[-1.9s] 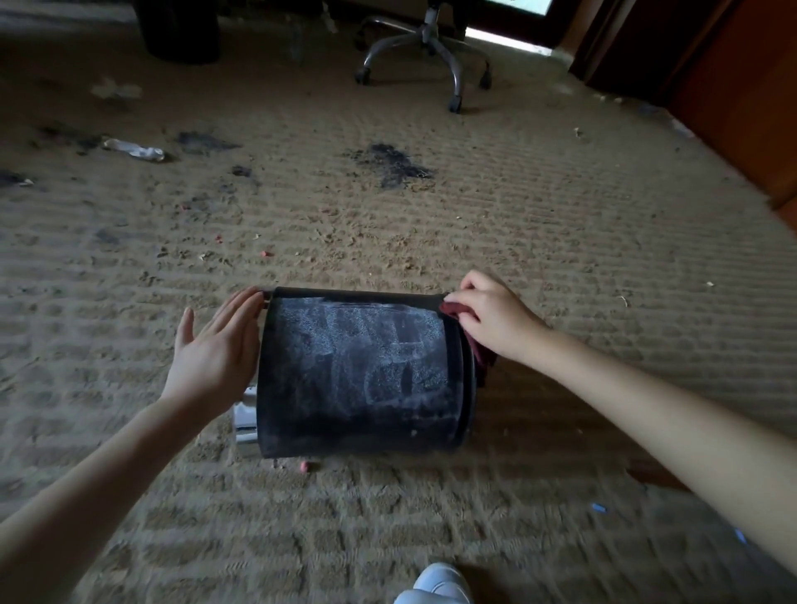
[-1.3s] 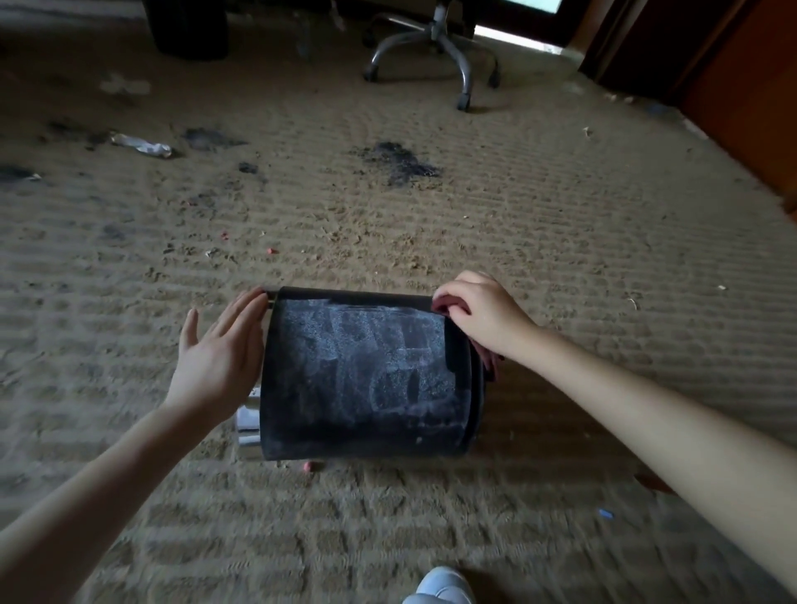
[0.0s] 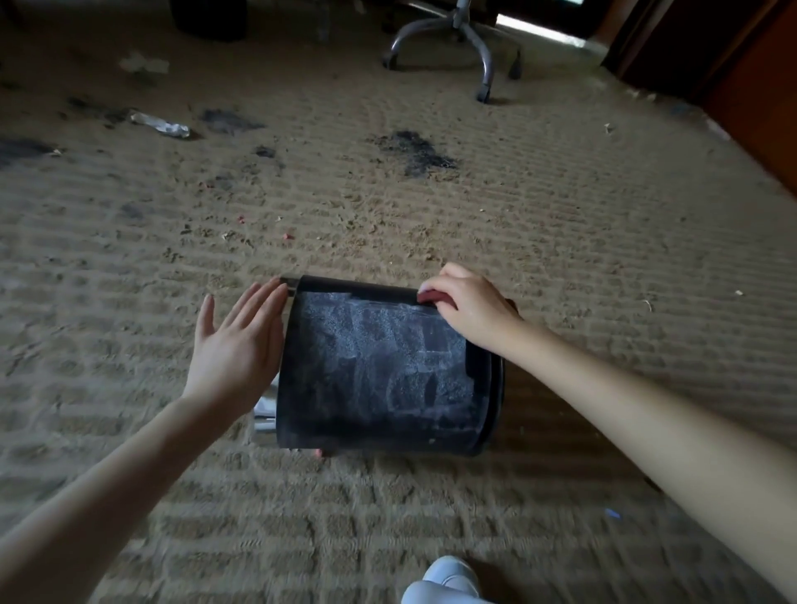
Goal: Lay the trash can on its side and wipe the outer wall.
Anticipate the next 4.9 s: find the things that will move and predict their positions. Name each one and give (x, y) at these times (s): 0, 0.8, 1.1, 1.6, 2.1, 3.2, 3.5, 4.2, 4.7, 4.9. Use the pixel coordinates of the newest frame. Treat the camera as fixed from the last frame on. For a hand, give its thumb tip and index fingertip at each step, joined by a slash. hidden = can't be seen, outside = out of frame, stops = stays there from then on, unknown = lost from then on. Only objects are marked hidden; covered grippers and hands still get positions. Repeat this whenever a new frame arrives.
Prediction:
dark red cloth: (437, 298) (479, 340) (462, 319) (484, 351) (493, 366) (428, 327) (493, 370) (324, 292) (344, 275) (301, 299)
left hand: (280, 317)/(282, 290) (279, 318)/(283, 291) (275, 328)/(282, 297) (274, 328)/(281, 296) (277, 328)/(282, 298) (278, 321)/(282, 292) (280, 317)/(284, 289) (272, 327)/(278, 287) (268, 331)/(270, 288) (267, 333)/(271, 290)
right hand: (438, 296)/(419, 293) (483, 342)/(464, 330) (448, 295)/(428, 293) (490, 350)/(473, 352) (488, 365)/(472, 359) (438, 335)/(422, 328) (504, 375)/(484, 374) (340, 293)/(313, 296) (350, 278)/(327, 281) (314, 300)/(298, 305)

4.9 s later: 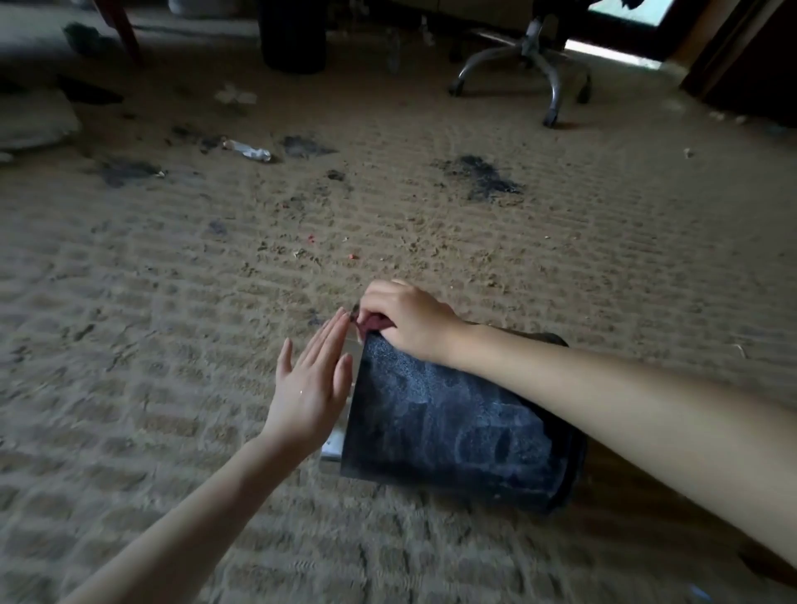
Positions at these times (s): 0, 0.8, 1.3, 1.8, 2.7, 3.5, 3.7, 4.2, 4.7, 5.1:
black trash can with chrome rim: (457, 413) (452, 408) (452, 406) (452, 409) (453, 408) (453, 406) (452, 404) (449, 403) (452, 380) (453, 374)
dark red cloth: (375, 324) (492, 344) (420, 341) (375, 325) (496, 362) (541, 367) (417, 337) (600, 388) (630, 347) (563, 328)
left hand: (344, 356)/(348, 313) (343, 356)/(351, 312) (342, 354)/(352, 315) (342, 354)/(346, 312) (342, 356)/(346, 313) (341, 353)/(347, 311) (343, 349)/(348, 309) (343, 344)/(347, 306) (361, 334)/(362, 306) (370, 316)/(373, 290)
right hand: (387, 325)/(372, 330) (498, 350)/(477, 348) (433, 345)/(414, 345) (390, 325)/(373, 329) (492, 368)/(476, 364) (541, 368)/(518, 368) (425, 336)/(401, 340) (603, 365)/(575, 355) (614, 279)/(618, 276) (548, 336)/(541, 313)

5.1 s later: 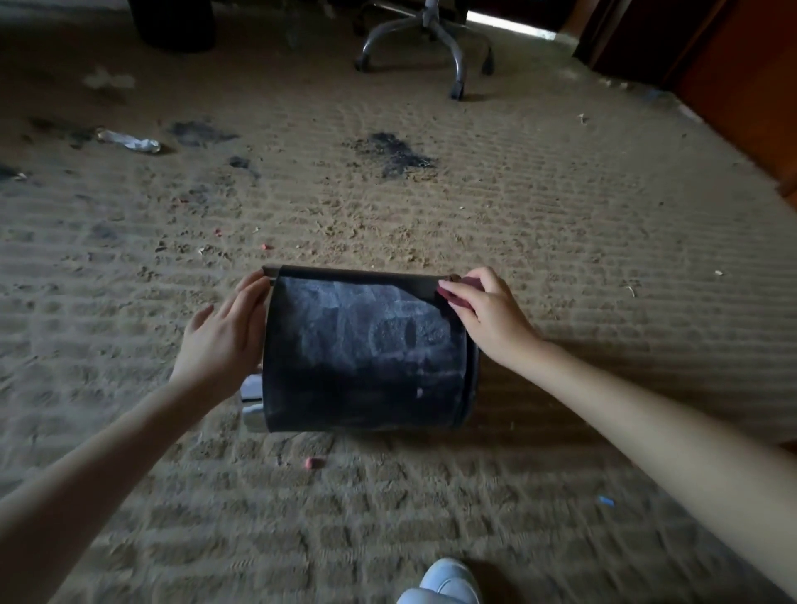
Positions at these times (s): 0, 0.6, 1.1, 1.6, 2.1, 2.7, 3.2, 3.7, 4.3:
dark red cloth: (462, 290) (471, 350) (441, 425) (445, 365) (481, 351) (453, 356) (365, 463) (410, 350) (449, 344)
left hand: (264, 304)/(270, 277) (263, 297)/(271, 271) (263, 304)/(267, 276) (258, 317)/(267, 282) stops
right hand: (450, 300)/(442, 279) (481, 349)/(463, 326) (459, 426)/(441, 426) (454, 375)/(443, 353) (487, 331)/(478, 313) (470, 334)/(454, 318) (367, 435)/(359, 431) (416, 361)/(402, 344) (452, 324)/(443, 306)

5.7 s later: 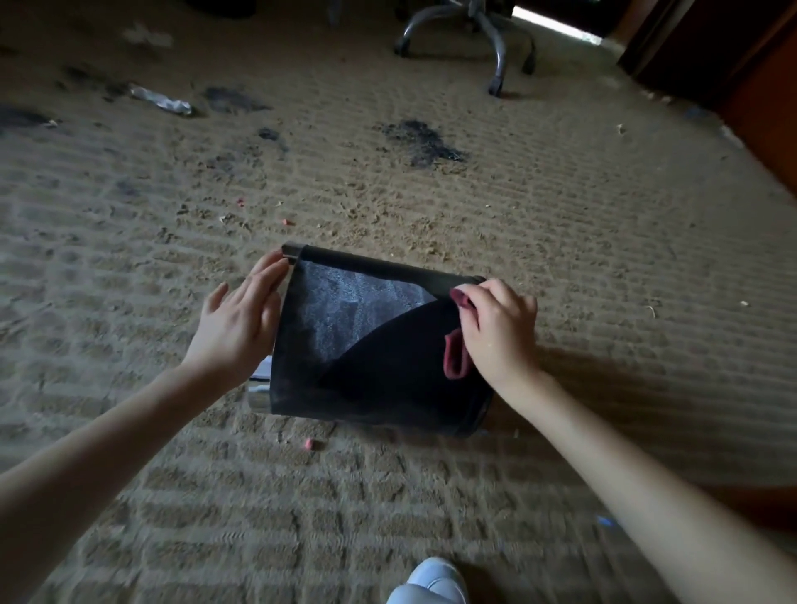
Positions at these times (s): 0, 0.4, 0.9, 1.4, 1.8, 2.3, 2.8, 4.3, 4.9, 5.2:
dark red cloth: (457, 341) (313, 454) (450, 333) (440, 294) (385, 405) (409, 330) (416, 299) (400, 314) (399, 303) (335, 381)
right hand: (466, 308)/(458, 295) (314, 414)/(311, 418) (433, 294)/(428, 287) (439, 259)/(427, 250) (392, 390)/(370, 371) (413, 298)/(395, 287) (418, 265)/(395, 256) (406, 274)/(386, 265) (401, 255)/(379, 246) (346, 378)/(328, 364)

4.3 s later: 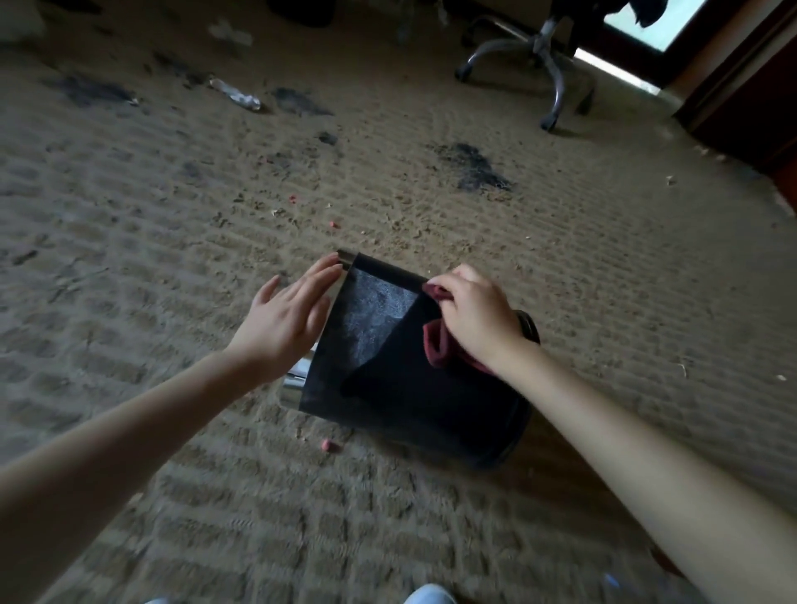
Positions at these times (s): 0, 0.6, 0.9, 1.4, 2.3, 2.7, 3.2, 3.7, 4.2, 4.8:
dark red cloth: (441, 333) (442, 322) (372, 389) (428, 320) (538, 274) (451, 325) (430, 283) (379, 375) (388, 331) (391, 299)
right hand: (453, 295)/(434, 283) (452, 276)/(432, 264) (384, 388)/(366, 370) (446, 289)/(425, 283) (550, 215)/(541, 240) (494, 316)/(481, 312) (442, 281)/(431, 271) (408, 370)/(377, 367) (418, 342)/(385, 334) (416, 306)/(386, 295)

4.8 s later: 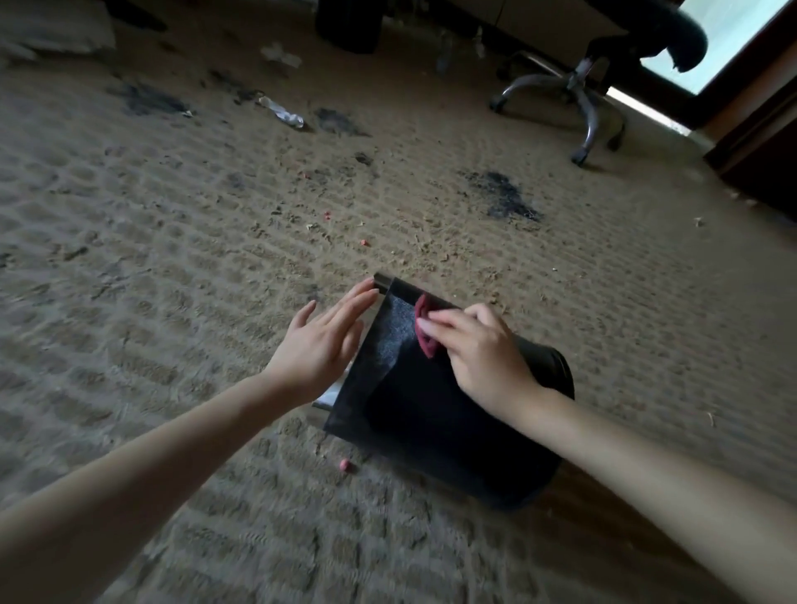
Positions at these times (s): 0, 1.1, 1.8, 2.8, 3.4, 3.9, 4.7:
black trash can with chrome rim: (447, 390) (449, 389) (453, 388) (446, 389) (450, 388) (453, 381) (457, 362)
dark red cloth: (426, 325) (417, 293) (412, 278) (410, 276) (373, 319) (346, 380) (533, 432)
left hand: (359, 324)/(376, 288) (359, 320)/(376, 287) (361, 316)/(374, 275) (359, 318)/(371, 277) (365, 308)/(376, 270) (373, 307)/(379, 267) (359, 338)/(361, 339)
right hand: (451, 334)/(422, 321) (439, 283)/(409, 298) (434, 282)/(407, 286) (427, 272)/(395, 272) (387, 343)/(368, 330) (363, 391)/(361, 399) (549, 454)/(532, 448)

